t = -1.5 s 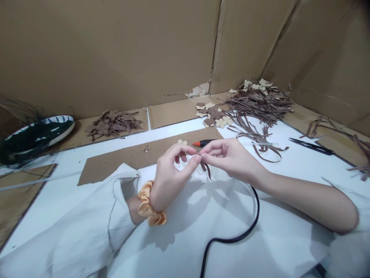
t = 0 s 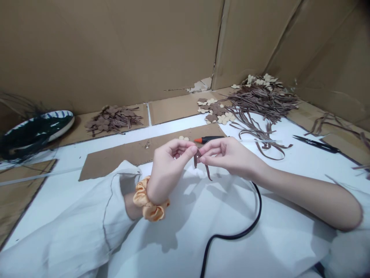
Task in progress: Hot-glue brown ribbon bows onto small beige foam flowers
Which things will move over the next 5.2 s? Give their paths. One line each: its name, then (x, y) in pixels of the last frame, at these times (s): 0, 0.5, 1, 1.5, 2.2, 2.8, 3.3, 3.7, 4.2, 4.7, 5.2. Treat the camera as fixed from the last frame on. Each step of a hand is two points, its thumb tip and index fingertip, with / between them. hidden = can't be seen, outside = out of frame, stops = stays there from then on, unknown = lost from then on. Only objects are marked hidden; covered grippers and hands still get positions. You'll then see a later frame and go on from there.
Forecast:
brown ribbon: (200, 159) (193, 149) (194, 155) (194, 156) (194, 153) (193, 152) (191, 150) (192, 152) (197, 152) (202, 165) (206, 159)
left hand: (198, 147)/(196, 150) (192, 135)/(191, 140) (196, 138)/(196, 145) (193, 137)/(195, 143) (191, 132)/(190, 139) (188, 131)/(188, 135) (186, 129)/(185, 134) (190, 130)/(189, 136) (197, 143)/(195, 147) (204, 151)/(201, 155) (206, 147)/(208, 150)
right hand: (198, 163)/(197, 160) (196, 165)/(192, 165) (195, 166)/(191, 170) (192, 172)/(187, 182) (191, 179)/(191, 185) (192, 186)/(188, 183) (193, 171)/(188, 189) (200, 184)/(206, 175) (195, 163)/(196, 157) (195, 166)/(203, 163) (202, 161)/(207, 161)

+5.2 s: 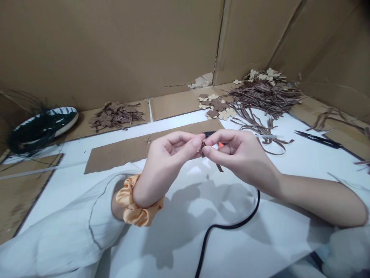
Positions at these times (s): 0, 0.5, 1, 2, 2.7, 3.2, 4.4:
brown ribbon: (204, 151) (202, 154) (203, 159) (204, 164) (204, 163) (203, 149) (202, 155)
beige foam flower: hidden (182, 136) (182, 136) (182, 136) (182, 134) (193, 141) (195, 149)
left hand: (204, 139)/(206, 143) (202, 142)/(200, 148) (201, 142)/(199, 150) (173, 131)/(178, 125) (179, 134)/(180, 133) (186, 140)/(187, 153) (193, 147)/(191, 159)
right hand: (200, 153)/(206, 154) (196, 156)/(204, 155) (197, 152)/(203, 156) (207, 144)/(208, 148) (200, 151)/(203, 154) (203, 147)/(203, 152) (204, 151)/(202, 156)

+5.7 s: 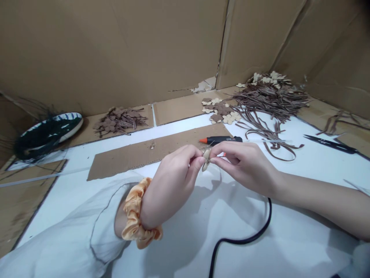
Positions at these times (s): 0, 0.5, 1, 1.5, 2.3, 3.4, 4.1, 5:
left hand: (199, 158)/(201, 171) (200, 158)/(202, 171) (199, 159)/(202, 172) (209, 167)/(204, 166) (205, 164)/(205, 164) (206, 157)/(204, 164) stops
right hand: (214, 157)/(213, 164) (214, 158)/(214, 164) (213, 159)/(213, 164) (213, 160)/(213, 165) (212, 163)/(219, 166) (210, 161)/(219, 162) stops

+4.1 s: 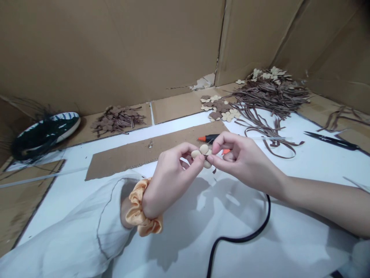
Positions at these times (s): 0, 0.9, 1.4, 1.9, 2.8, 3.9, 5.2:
brown ribbon: (214, 169) (213, 169) (212, 170) (210, 171) (219, 165) (223, 167) (221, 168)
left hand: (204, 156)/(203, 163) (205, 157)/(203, 163) (205, 159)/(203, 161) (202, 161)/(202, 163) (205, 156)/(203, 156) (87, 77)/(96, 82) (209, 153)/(201, 164)
right hand: (206, 159)/(216, 156) (206, 162)/(215, 158) (207, 160)/(215, 160) (207, 165)/(209, 155) (205, 154)/(208, 153) (206, 158)/(211, 164) (206, 162)/(208, 168)

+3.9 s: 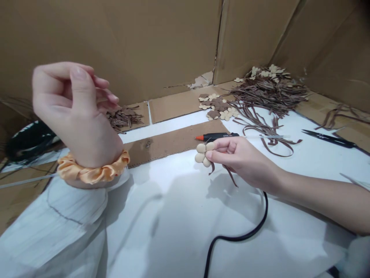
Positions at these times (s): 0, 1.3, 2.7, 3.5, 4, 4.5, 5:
left hand: (78, 76)/(87, 81) (205, 152)/(197, 164) (202, 149)/(196, 164) stops
right hand: (203, 158)/(208, 164) (203, 162)/(204, 168) stops

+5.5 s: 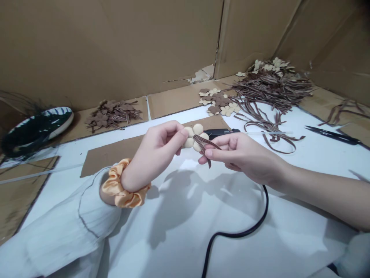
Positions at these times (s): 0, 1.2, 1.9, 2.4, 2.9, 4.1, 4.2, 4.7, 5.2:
brown ribbon: (205, 144) (193, 130) (211, 158) (213, 162) (215, 166) hidden hidden hidden (85, 104)
beige foam flower: (195, 137) (176, 117) (210, 150) (207, 155) (199, 142) (106, 94) (102, 97) hidden hidden
left hand: (190, 132)/(185, 147) (174, 111)/(170, 128) (200, 146)/(209, 153) (193, 132)/(200, 138) (205, 145)/(198, 151) (117, 100)/(105, 95) (111, 101)/(98, 95) (93, 102)/(92, 102) (77, 90)/(72, 93)
right hand: (202, 152)/(199, 161) (202, 154)/(200, 155) (203, 142)/(199, 161) (205, 142)/(211, 153) (200, 155)/(203, 145) (241, 153)/(255, 166) (241, 155)/(254, 166) (239, 156)/(251, 167) (237, 158)/(249, 168)

